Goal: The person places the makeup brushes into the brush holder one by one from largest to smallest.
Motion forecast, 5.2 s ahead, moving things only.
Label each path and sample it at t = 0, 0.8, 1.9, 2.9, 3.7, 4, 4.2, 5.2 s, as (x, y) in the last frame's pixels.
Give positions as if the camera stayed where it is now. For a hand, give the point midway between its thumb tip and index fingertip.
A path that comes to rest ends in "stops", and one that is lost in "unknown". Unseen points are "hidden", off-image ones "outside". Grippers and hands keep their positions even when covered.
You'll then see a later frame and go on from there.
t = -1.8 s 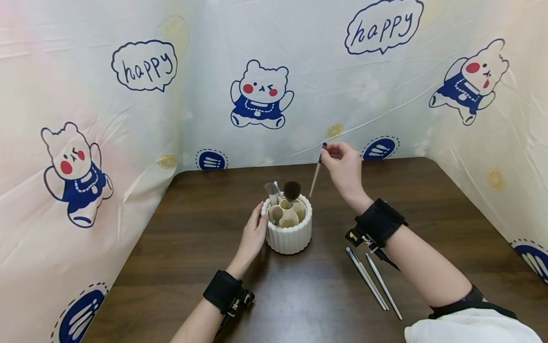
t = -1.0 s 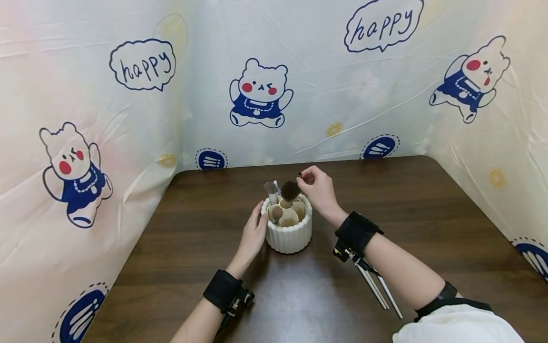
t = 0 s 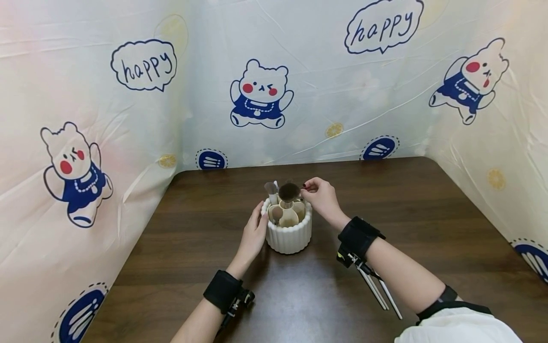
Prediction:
lavender eyeshadow brush: (372, 286) (372, 286) (372, 286) (366, 279) (364, 277) (364, 276) (364, 273) (352, 203)
right hand: (296, 190) (306, 192) (339, 246) (341, 257) (341, 258) (343, 258) (343, 254) (342, 181)

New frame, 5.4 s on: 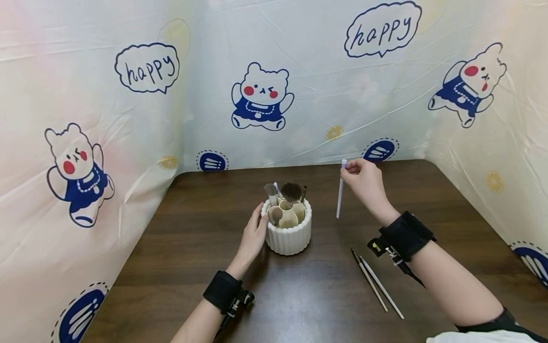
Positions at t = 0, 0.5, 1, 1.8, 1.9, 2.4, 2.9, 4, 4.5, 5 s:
lavender eyeshadow brush: (341, 189) (321, 178) (312, 186) (304, 196) (303, 197) (303, 197) (303, 197) hidden hidden hidden
right hand: (336, 170) (322, 163) (311, 172) (299, 197) (298, 199) (298, 201) (299, 201) (340, 227) (350, 249) (348, 257)

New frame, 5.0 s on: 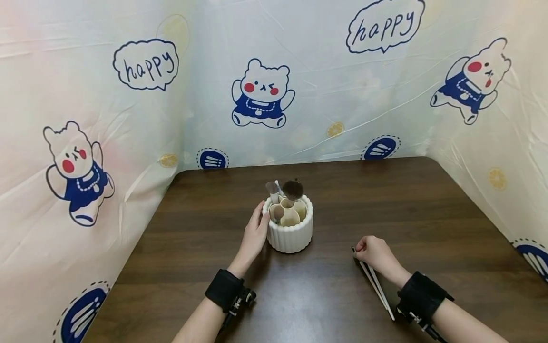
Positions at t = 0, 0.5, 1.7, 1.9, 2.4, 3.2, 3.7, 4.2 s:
slim beige brush with brown tip: (371, 279) (368, 276) (363, 224) (357, 206) (336, 180) (304, 196) (302, 208) (304, 207)
right hand: (350, 255) (349, 256) (352, 199) (349, 182) (333, 161) (299, 185) (295, 203) (297, 205)

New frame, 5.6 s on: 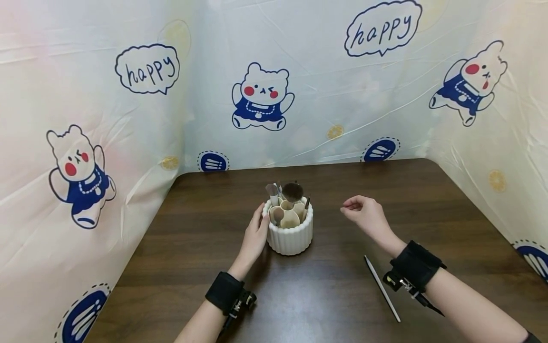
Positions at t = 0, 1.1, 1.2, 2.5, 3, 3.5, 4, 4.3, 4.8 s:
thin lavender detail brush: (382, 289) (380, 287) (380, 287) (385, 286) (381, 264) (374, 223) (348, 190) (329, 185) (304, 192)
right hand: (336, 210) (363, 256) (364, 259) (366, 262) (368, 240) (368, 197) (350, 167) (334, 163) (305, 173)

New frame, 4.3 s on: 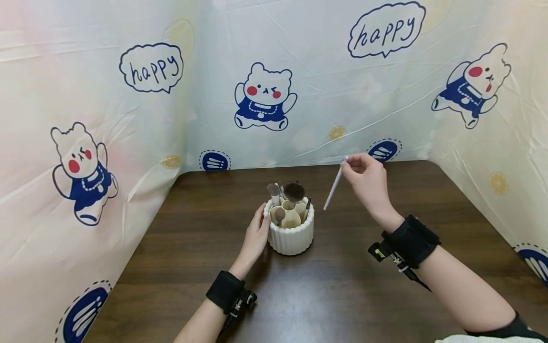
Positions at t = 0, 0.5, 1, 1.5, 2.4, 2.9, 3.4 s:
thin lavender detail brush: (335, 184) (308, 192) (293, 212) (293, 219) (293, 220) (296, 219) hidden
right hand: (336, 164) (307, 173) (287, 200) (286, 213) (286, 220) (287, 219) unknown

